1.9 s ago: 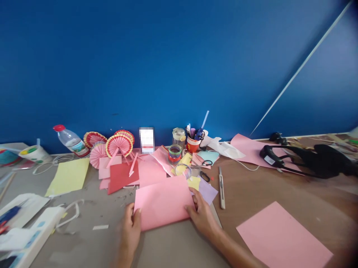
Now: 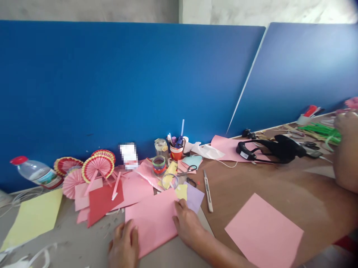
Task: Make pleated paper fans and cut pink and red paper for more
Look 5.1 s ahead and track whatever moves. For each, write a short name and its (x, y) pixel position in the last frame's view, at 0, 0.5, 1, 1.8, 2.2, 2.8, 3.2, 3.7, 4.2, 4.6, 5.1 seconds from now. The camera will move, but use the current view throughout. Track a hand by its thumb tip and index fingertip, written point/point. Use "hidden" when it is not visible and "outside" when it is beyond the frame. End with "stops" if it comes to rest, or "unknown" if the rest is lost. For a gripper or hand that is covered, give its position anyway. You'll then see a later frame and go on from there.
pink paper sheet: (154, 221) (154, 221) (156, 221) (156, 221) (157, 224) (161, 233) stops
left hand: (131, 228)/(132, 223) (133, 229)/(134, 223) (134, 229)/(135, 219) (135, 229)/(135, 217) (141, 231)/(141, 218) (158, 241)/(153, 221) (158, 239)/(153, 220) (159, 238)/(157, 219) (161, 239)/(158, 220) (161, 239)/(158, 221) (165, 238)/(163, 219)
right hand: (178, 216)/(174, 204) (178, 216)/(174, 207) (180, 217)/(176, 209) (167, 229)/(170, 208) (169, 234)/(171, 209) (171, 229)/(173, 220) (167, 241)/(168, 212) (168, 236)/(172, 206) (168, 236)/(174, 206) (170, 238)/(173, 208) (171, 234)/(175, 204)

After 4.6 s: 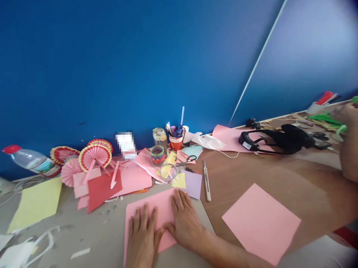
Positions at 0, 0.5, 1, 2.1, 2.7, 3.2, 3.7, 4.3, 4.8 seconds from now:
left hand: (159, 225)/(156, 208) (162, 224)/(161, 207) (164, 225)/(162, 206) (165, 226)/(162, 206) (162, 229)/(161, 206) (162, 225)/(161, 205) (140, 220)/(142, 208) (148, 222)/(144, 208) (148, 239)/(147, 219)
right hand: (167, 224)/(171, 196) (168, 220)/(173, 193) (168, 216)/(173, 192) (171, 211)/(167, 206) (164, 232)/(159, 207) (157, 257)/(152, 219) (158, 257)/(152, 220) (158, 259)/(152, 221) (159, 257)/(153, 223)

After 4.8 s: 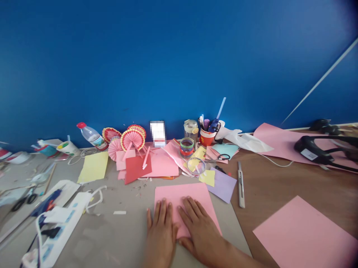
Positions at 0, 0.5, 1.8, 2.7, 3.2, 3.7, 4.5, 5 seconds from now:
pink paper sheet: (185, 211) (186, 213) (193, 215) (193, 214) (193, 212) (193, 210) (196, 228) (196, 228)
left hand: (171, 221)/(171, 203) (169, 241)/(174, 219) (173, 239)/(180, 226) (181, 242)/(181, 219) (182, 242)/(182, 216) (182, 243)/(183, 214) (185, 255)/(182, 233) (177, 220)/(175, 200)
right hand: (181, 240)/(177, 208) (184, 248)/(178, 210) (184, 237)/(181, 208) (189, 229)/(184, 202) (187, 227)/(184, 200) (185, 226)/(186, 197) (187, 211)/(183, 197) (185, 213)/(183, 195)

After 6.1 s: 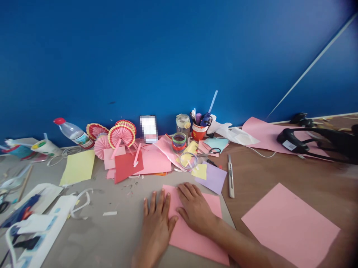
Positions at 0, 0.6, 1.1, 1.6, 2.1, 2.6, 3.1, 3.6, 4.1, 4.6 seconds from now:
left hand: (171, 214)/(169, 194) (172, 211)/(171, 192) (167, 202)/(167, 190) (165, 188)/(166, 189) stops
right hand: (178, 207)/(176, 189) (181, 206)/(175, 189) (181, 205)/(176, 188) (184, 206)/(178, 186) (184, 207)/(177, 188) (184, 208)/(176, 189) (185, 207)/(177, 190) outside/(159, 234) outside/(154, 231) outside/(150, 236)

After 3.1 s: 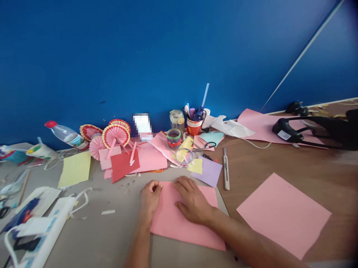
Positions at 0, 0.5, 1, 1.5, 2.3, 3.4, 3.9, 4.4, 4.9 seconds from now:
pink paper sheet: (186, 211) (187, 212) (186, 213) (185, 213) (185, 212) (182, 212) (184, 211) (182, 202) (179, 190)
left hand: (161, 184)/(160, 190) (161, 185)/(161, 190) (161, 185)/(162, 190) (161, 186)/(162, 190) (161, 186)/(162, 190) (158, 184)/(157, 189) (158, 183)/(157, 187) (157, 185)/(156, 190) (148, 180)/(145, 190)
right hand: (181, 202)/(173, 185) outside/(156, 229) outside/(151, 227) outside/(147, 231) outside/(144, 238) outside (173, 182)/(171, 184) (176, 171)/(178, 175) (180, 164)/(183, 168)

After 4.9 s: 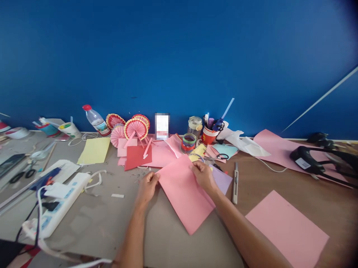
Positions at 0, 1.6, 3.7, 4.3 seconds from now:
pink paper sheet: (187, 191) (178, 171) (164, 186) (163, 174)
pink paper sheet: (287, 229) (287, 229) (287, 229) (264, 227)
left hand: (159, 174)/(155, 183) (164, 174)/(159, 183) (177, 194)/(182, 183) (174, 187)/(179, 186)
right hand: (192, 166)/(194, 171) (196, 161)/(193, 162) (178, 207)/(174, 192) (248, 241)/(241, 242)

